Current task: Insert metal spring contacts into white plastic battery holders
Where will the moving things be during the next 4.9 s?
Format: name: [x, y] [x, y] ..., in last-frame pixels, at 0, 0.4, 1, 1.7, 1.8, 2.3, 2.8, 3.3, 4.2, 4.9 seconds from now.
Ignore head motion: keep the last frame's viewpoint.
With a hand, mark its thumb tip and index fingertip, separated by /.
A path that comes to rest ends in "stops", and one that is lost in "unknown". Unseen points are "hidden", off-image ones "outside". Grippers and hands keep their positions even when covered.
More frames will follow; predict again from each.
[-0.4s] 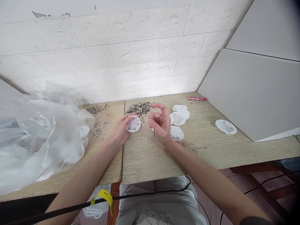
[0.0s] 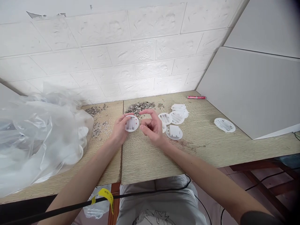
round white plastic battery holder: [132, 123] [130, 122] [138, 124] [142, 122] [141, 123] [141, 124] [139, 127] [139, 128] [137, 128] [140, 118]
thin metal poking tool: [147, 126] [138, 125] [147, 118] [150, 115] [150, 114] [151, 114] [148, 116] [147, 116] [146, 116] [152, 117]
left hand: [133, 116]/[133, 115] [131, 117]/[130, 112] [139, 128]/[140, 114] [142, 127]/[143, 114] [143, 128]/[143, 114] [143, 130]/[143, 114] [141, 119]/[142, 121] [141, 120]/[143, 121] [139, 121]/[139, 123] [137, 116]/[142, 113]
right hand: [140, 125]/[140, 115] [135, 126]/[130, 127] [142, 119]/[141, 122] [144, 117]/[145, 119] [144, 117]/[145, 119] [143, 117]/[144, 118] [140, 120]/[141, 120] [140, 120]/[140, 121] [139, 118]/[141, 122] [144, 112]/[144, 112]

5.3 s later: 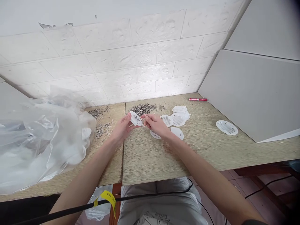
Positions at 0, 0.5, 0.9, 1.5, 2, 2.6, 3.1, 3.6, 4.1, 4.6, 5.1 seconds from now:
round white plastic battery holder: [135, 119] [135, 121] [135, 121] [137, 123] [138, 125] [131, 122] [132, 123] [132, 123] [133, 124] stops
left hand: [130, 112]/[137, 115] [131, 112]/[138, 117] [132, 113]/[139, 118] [135, 115]/[139, 122] [138, 118]/[139, 125] [127, 112]/[130, 124] unknown
right hand: [144, 117]/[141, 122] [141, 122]/[140, 127] [142, 123]/[141, 124] [143, 124]/[143, 128] [144, 126]/[145, 131] [143, 124]/[137, 124] [139, 128]/[136, 129] [140, 126]/[136, 128] [140, 127]/[137, 132] [143, 129]/[142, 134] [141, 127]/[140, 132]

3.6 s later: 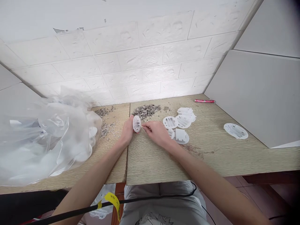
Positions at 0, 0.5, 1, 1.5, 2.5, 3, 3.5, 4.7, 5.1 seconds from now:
round white plastic battery holder: [137, 124] [138, 125] [140, 126] [139, 125] [139, 124] [140, 126] [141, 125] [146, 123] [143, 122]
left hand: [133, 114]/[138, 125] [137, 116]/[138, 126] [136, 120]/[137, 128] [135, 120]/[138, 127] [136, 120]/[139, 127] [137, 120]/[138, 127] [138, 121]/[139, 128] [142, 117]/[146, 118] [143, 123]/[142, 124]
right hand: [144, 127]/[140, 129] [145, 128]/[142, 133] [148, 130]/[146, 135] [146, 128]/[145, 133] [145, 127]/[143, 132] [147, 129]/[145, 133] [145, 128]/[144, 132] [149, 118]/[148, 117] [146, 122]/[145, 124]

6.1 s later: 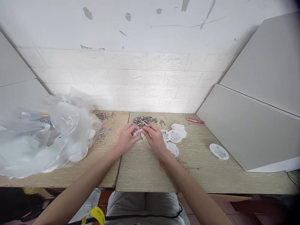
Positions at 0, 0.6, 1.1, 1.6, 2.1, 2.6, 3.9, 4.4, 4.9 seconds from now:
round white plastic battery holder: [140, 133] [138, 156] [138, 161] [140, 135] [142, 135] [140, 137] [139, 142] stops
left hand: [140, 132]/[140, 133] [137, 152]/[134, 153] [136, 154]/[136, 153] [141, 127]/[139, 135] [115, 123]/[115, 125] [113, 128]/[115, 129] [140, 134]/[139, 123] [139, 133]/[136, 123] [137, 134]/[136, 134]
right hand: [144, 131]/[140, 130] [143, 151]/[143, 153] [145, 154]/[145, 156] [144, 129]/[144, 131] [146, 130]/[146, 132] [144, 132]/[144, 134] [143, 131]/[139, 132] [140, 135]/[136, 135] [143, 130]/[143, 132]

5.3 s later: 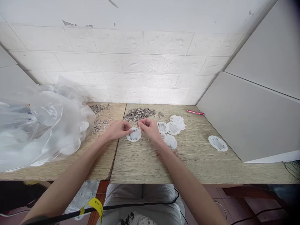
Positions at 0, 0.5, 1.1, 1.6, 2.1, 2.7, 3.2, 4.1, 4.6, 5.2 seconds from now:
round white plastic battery holder: [134, 134] [134, 132] [134, 131] [136, 128] [134, 127] [135, 128] [135, 127] [124, 120] stops
thin metal poking tool: hidden hidden hidden [147, 139] [148, 141] [150, 143] [149, 142] [134, 125] [148, 119] [161, 119]
small metal spring contact: [137, 124] [135, 125] [136, 125] [139, 124] [139, 128] [139, 130] [139, 130] hidden hidden hidden
left hand: [133, 131]/[130, 131] [136, 126]/[134, 126] [134, 125]/[136, 124] [135, 128]/[139, 122] [133, 120]/[138, 124] [134, 121]/[138, 126] [134, 119]/[138, 125] [121, 111]/[129, 116] stops
right hand: [138, 123]/[138, 124] [136, 123]/[135, 124] [137, 123]/[137, 125] [139, 121]/[140, 123] [138, 124]/[139, 127] [138, 124]/[139, 127] [139, 123]/[138, 126] [139, 120]/[133, 117] [152, 114]/[147, 114] [161, 120]/[158, 121]

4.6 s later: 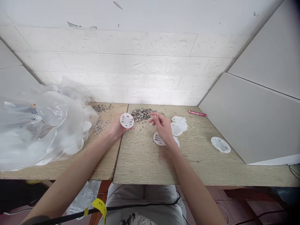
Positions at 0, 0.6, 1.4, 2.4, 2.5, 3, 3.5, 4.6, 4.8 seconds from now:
round white plastic battery holder: [127, 121] [128, 121] [122, 119] [123, 119] [123, 119] [135, 132] [134, 141] [121, 118] [121, 118]
thin metal poking tool: [151, 119] [163, 119] [169, 117] [166, 117] [166, 117] [162, 119] [164, 118] [196, 121] hidden
left hand: [124, 112]/[132, 115] [125, 113]/[132, 117] [122, 113]/[127, 114] [121, 114]/[126, 115] [122, 114]/[126, 115] [137, 122]/[135, 128] [142, 132]/[140, 137] [122, 113]/[126, 114] [122, 113]/[126, 114]
right hand: [155, 115]/[149, 114] [164, 121]/[160, 122] [168, 114]/[162, 114] [165, 117]/[159, 117] [164, 118]/[159, 117] [161, 118]/[155, 118] [163, 117]/[157, 118] [188, 121]/[188, 121] [179, 124]/[180, 116]

